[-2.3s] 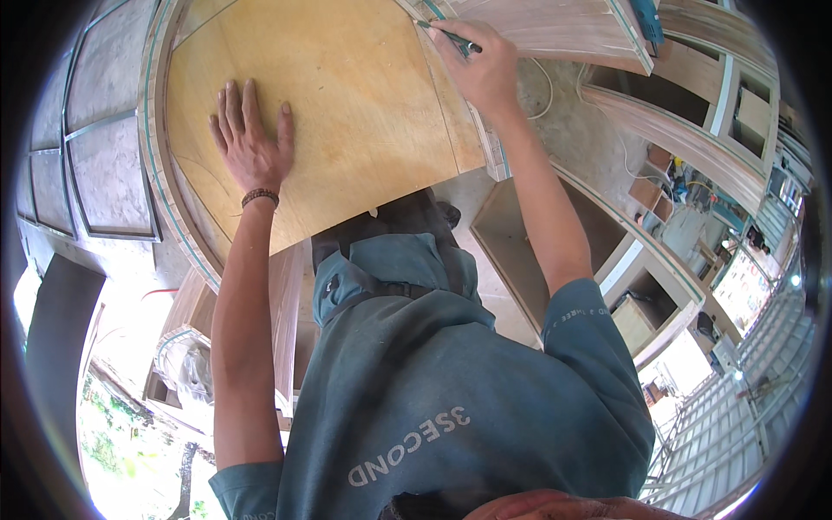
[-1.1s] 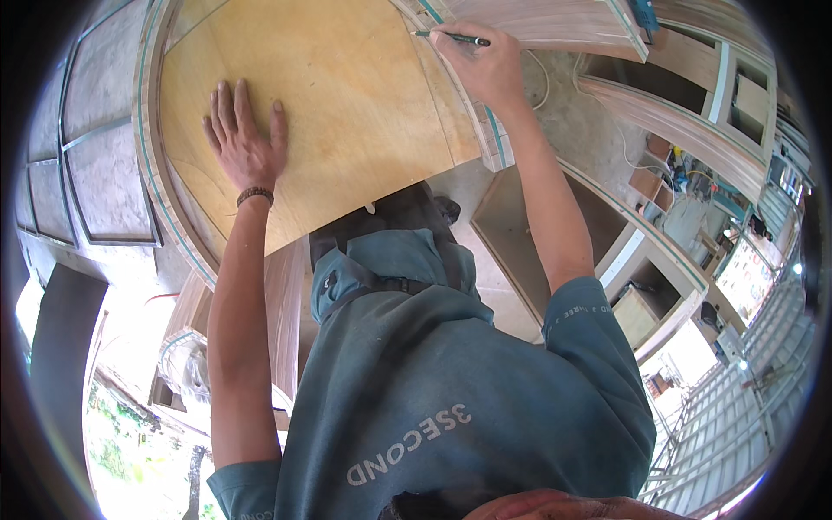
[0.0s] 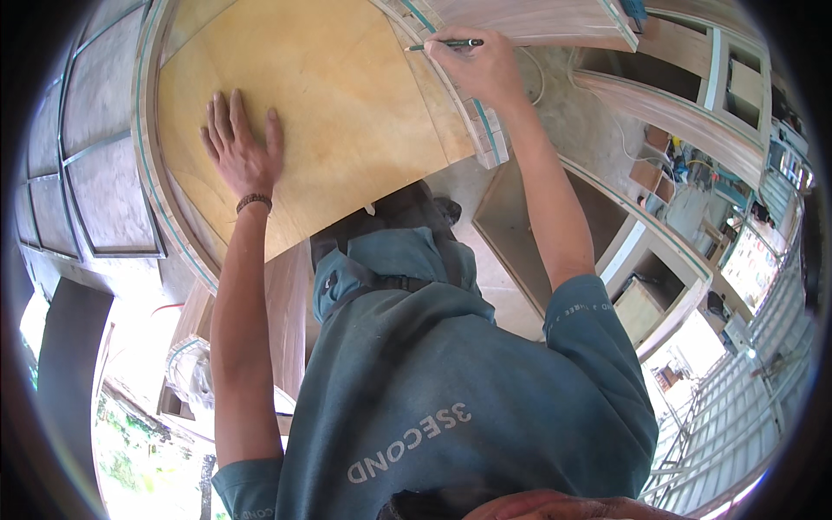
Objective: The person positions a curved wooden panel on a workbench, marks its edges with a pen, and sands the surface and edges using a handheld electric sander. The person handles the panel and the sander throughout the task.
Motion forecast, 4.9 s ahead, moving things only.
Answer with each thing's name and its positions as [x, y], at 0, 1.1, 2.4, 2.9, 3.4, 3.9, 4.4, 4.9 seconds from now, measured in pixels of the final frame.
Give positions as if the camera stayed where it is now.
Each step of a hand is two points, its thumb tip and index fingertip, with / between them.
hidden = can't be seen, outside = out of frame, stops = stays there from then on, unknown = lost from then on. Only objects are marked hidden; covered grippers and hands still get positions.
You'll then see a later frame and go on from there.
dark green pencil: [446, 44] [453, 65] [464, 211] [465, 268] [470, 284] [493, 234] [411, 225] [405, 211]
left hand: [273, 111]/[237, 90] [270, 112]/[234, 91] [259, 103]/[224, 86] [261, 98]/[235, 73] [198, 175]/[179, 157] [213, 197]/[196, 176] [204, 184]/[181, 166] [182, 159]/[144, 154]
right hand: [431, 47]/[432, 42] [436, 68]/[440, 66] [438, 204]/[441, 200] [455, 263]/[458, 250] [457, 284]/[437, 285] [481, 229]/[465, 219] [405, 216]/[386, 224] [382, 218]/[383, 216]

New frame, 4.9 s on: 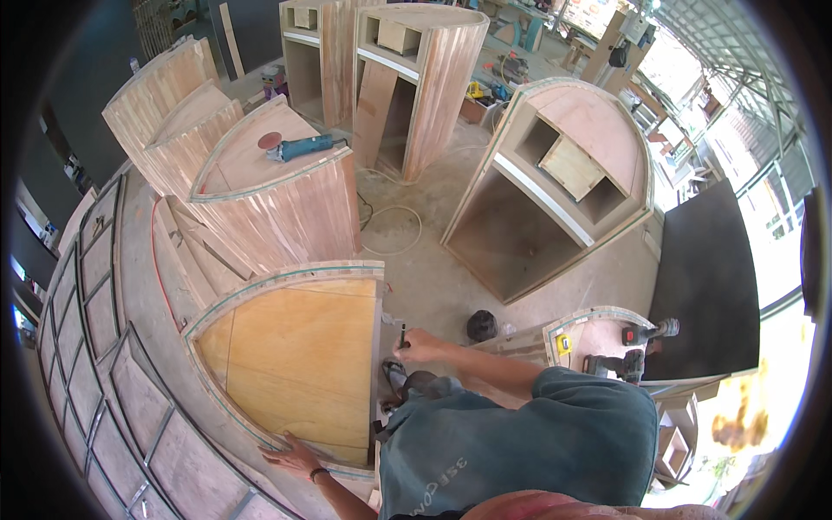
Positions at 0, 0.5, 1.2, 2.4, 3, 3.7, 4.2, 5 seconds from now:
dark green pencil: [402, 339] [398, 351] [406, 351] [322, 388] [275, 403] [270, 406] stops
left hand: [282, 434]/[256, 446] [281, 437]/[257, 443] [286, 438]/[259, 445] [287, 433]/[265, 444] [271, 444]/[277, 443] [272, 446]/[280, 445] unknown
right hand: [397, 355]/[400, 355] [394, 364]/[395, 362] [398, 366]/[397, 363] [319, 406]/[318, 399] [271, 418]/[275, 414] stops

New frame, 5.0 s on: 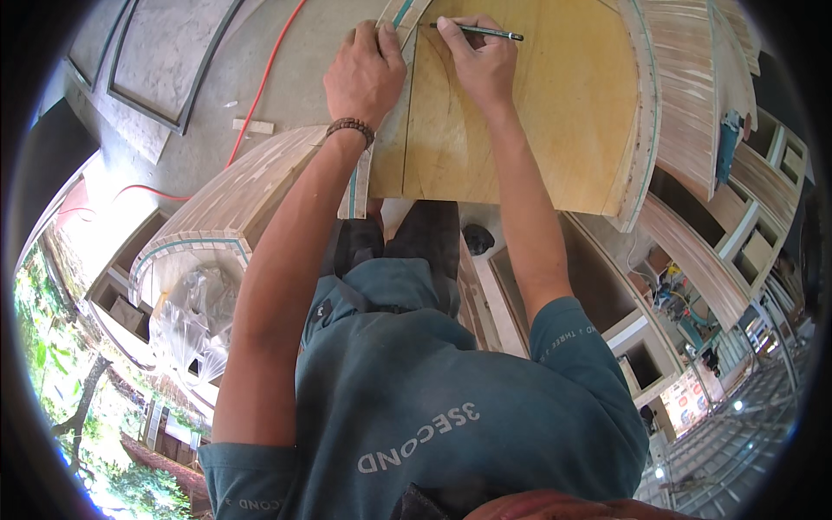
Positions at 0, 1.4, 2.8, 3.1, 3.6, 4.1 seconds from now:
dark green pencil: [478, 30] [477, 46] [531, 67] [710, 202] outside hidden
left hand: [390, 28]/[378, 36] [389, 26]/[379, 38] [383, 32]/[375, 38] [384, 30]/[374, 37] [384, 22]/[373, 33] [398, 47]/[381, 19]
right hand: [441, 22]/[449, 29] [438, 41]/[446, 48] [510, 45]/[503, 57] [688, 219]/[677, 194] outside unknown

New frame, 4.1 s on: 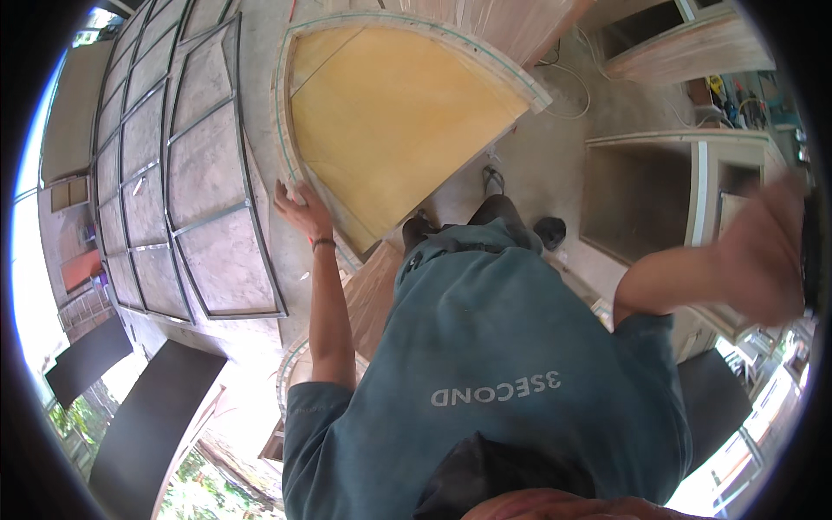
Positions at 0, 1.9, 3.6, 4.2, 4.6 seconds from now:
curved yellow plywood panel: [394, 123] [394, 123] [402, 137] [433, 95] [441, 84]
left hand: [299, 187]/[282, 185] [773, 349]/[777, 325] [411, 237]/[400, 225] [434, 189]/[425, 179] [453, 174]/[438, 174]

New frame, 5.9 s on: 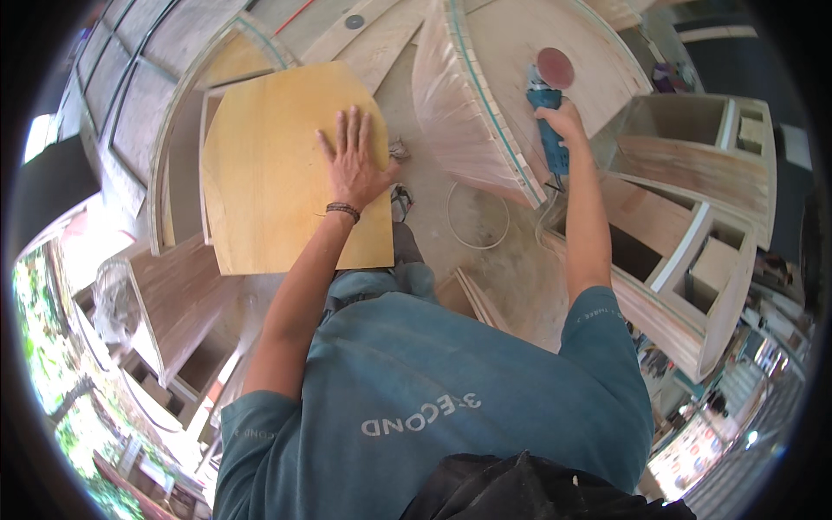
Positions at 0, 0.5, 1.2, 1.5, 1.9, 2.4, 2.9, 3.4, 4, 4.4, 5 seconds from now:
curved yellow plywood panel: [296, 172] [290, 176] [290, 179] [289, 186] [287, 186] [290, 184] [290, 184] hidden hidden hidden hidden
teal electric disc sander: [551, 125] [569, 152] [462, 157] [441, 151] [435, 155] [463, 188] [457, 196] stops
left hand: [393, 162]/[368, 112] [392, 177]/[372, 135] [407, 203]/[371, 140] [412, 208]/[373, 139] [416, 221]/[367, 133] [376, 154]/[361, 123] [348, 130]/[318, 108] unknown
right hand: [540, 115]/[554, 109] [552, 129]/[560, 123] [481, 120]/[467, 120] [460, 106]/[446, 111] [448, 115]/[438, 119] [462, 139]/[450, 164] [447, 150]/[441, 175] [442, 154]/[436, 175] stops

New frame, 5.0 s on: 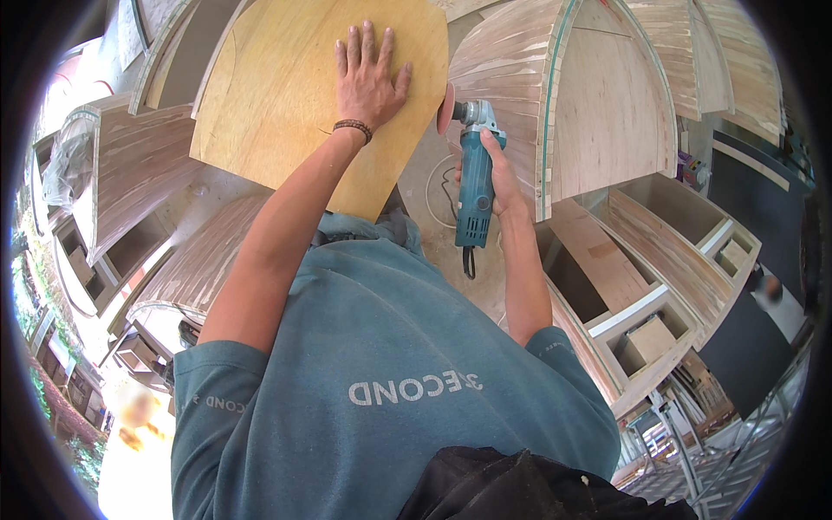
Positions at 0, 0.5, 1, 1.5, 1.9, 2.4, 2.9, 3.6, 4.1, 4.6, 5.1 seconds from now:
teal electric disc sander: [476, 178] [477, 174] [479, 171] [483, 163] [486, 157] [490, 147] [491, 140] [494, 127] [495, 122] [496, 117] [498, 110]
right hand: [487, 130]/[466, 147] [489, 127]/[466, 144] [491, 122]/[468, 141] [492, 114]/[470, 137] [493, 108]/[472, 131] [496, 96]/[478, 121] [496, 90]/[477, 113] [497, 77]/[478, 101] unknown

